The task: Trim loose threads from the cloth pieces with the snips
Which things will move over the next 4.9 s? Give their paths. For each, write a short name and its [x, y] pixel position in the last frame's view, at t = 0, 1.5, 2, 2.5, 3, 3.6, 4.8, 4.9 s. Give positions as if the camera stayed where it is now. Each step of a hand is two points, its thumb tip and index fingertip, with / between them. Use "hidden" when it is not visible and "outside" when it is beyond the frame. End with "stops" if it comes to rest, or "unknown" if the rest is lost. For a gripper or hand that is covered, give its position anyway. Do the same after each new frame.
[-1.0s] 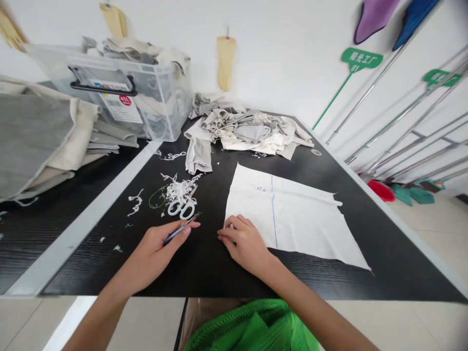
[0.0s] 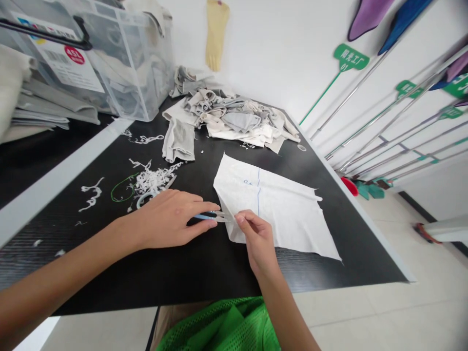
blue-handled thread snips: [211, 216] [228, 217] [227, 217] [202, 205] [181, 198] [181, 207] [182, 203] [183, 202]
left hand: [214, 222]/[220, 210] [231, 222]/[233, 218] [231, 221]/[230, 222] [209, 212]/[212, 207] [190, 204]/[192, 194] [178, 211]/[187, 201] [185, 208]/[189, 196] [185, 207]/[190, 195]
right hand: [238, 216]/[236, 222] [246, 215]/[244, 221] [246, 216]/[246, 224] [250, 213]/[249, 222] [254, 204]/[252, 213] [202, 117]/[205, 127] [230, 152]/[232, 154] [225, 152]/[227, 153]

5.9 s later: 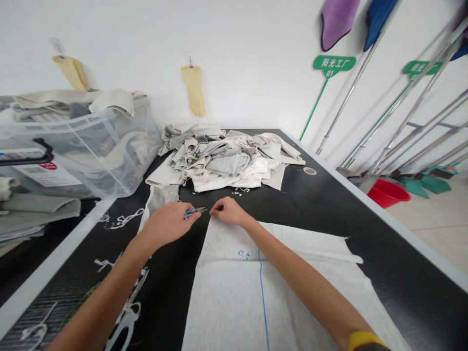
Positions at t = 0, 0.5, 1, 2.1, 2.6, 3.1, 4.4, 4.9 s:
blue-handled thread snips: [194, 212] [199, 210] [203, 210] [207, 209] [203, 211] [116, 276] hidden hidden
left hand: [199, 212]/[194, 215] [205, 211]/[202, 213] [212, 210]/[210, 213] [213, 209]/[213, 211] [211, 210]/[210, 214] [126, 277]/[136, 261] unknown
right hand: [211, 214]/[210, 215] [216, 207]/[217, 207] [216, 205]/[218, 205] [214, 204]/[217, 205] [215, 200]/[218, 201] [191, 208]/[196, 209] [247, 279]/[236, 269] outside

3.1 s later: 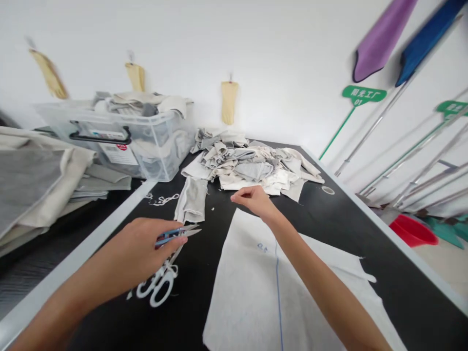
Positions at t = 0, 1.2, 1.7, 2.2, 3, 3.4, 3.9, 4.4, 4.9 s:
blue-handled thread snips: [176, 235] hidden hidden [318, 296] [348, 247] [349, 246] [353, 250] [359, 253] [363, 255]
right hand: [228, 198]/[230, 201] [275, 259]/[264, 251] outside [371, 252]/[363, 248] [364, 257]/[360, 259] [364, 261]/[363, 262] [368, 257]/[366, 260] [373, 257]/[371, 260] [374, 257]/[372, 261]

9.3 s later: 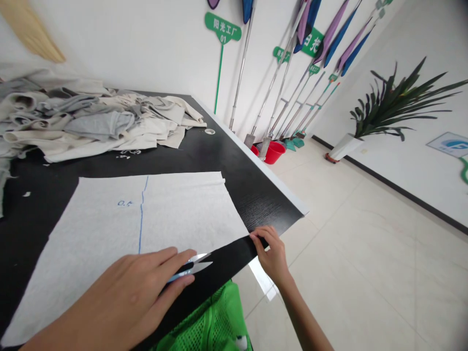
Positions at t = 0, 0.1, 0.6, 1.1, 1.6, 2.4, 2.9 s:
blue-handled thread snips: hidden [205, 252] [245, 235] [251, 235] stops

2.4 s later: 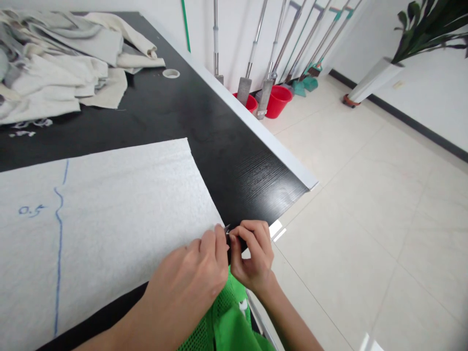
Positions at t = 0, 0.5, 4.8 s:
right hand: [237, 236]/[232, 235] [237, 236]/[232, 235] [187, 256]/[190, 232]

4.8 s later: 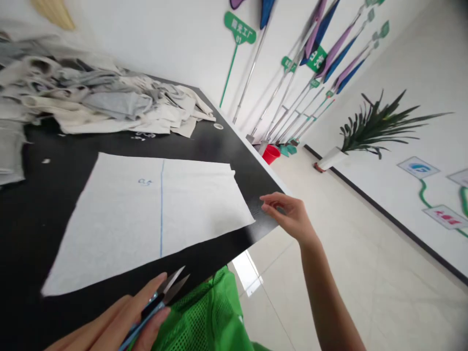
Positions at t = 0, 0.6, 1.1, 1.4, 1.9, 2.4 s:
blue-handled thread snips: hidden hidden [240, 230] [247, 219] [257, 217] hidden
right hand: [262, 207]/[259, 201] [258, 221]/[255, 219] [262, 221]/[260, 222] [263, 221]/[262, 219] stops

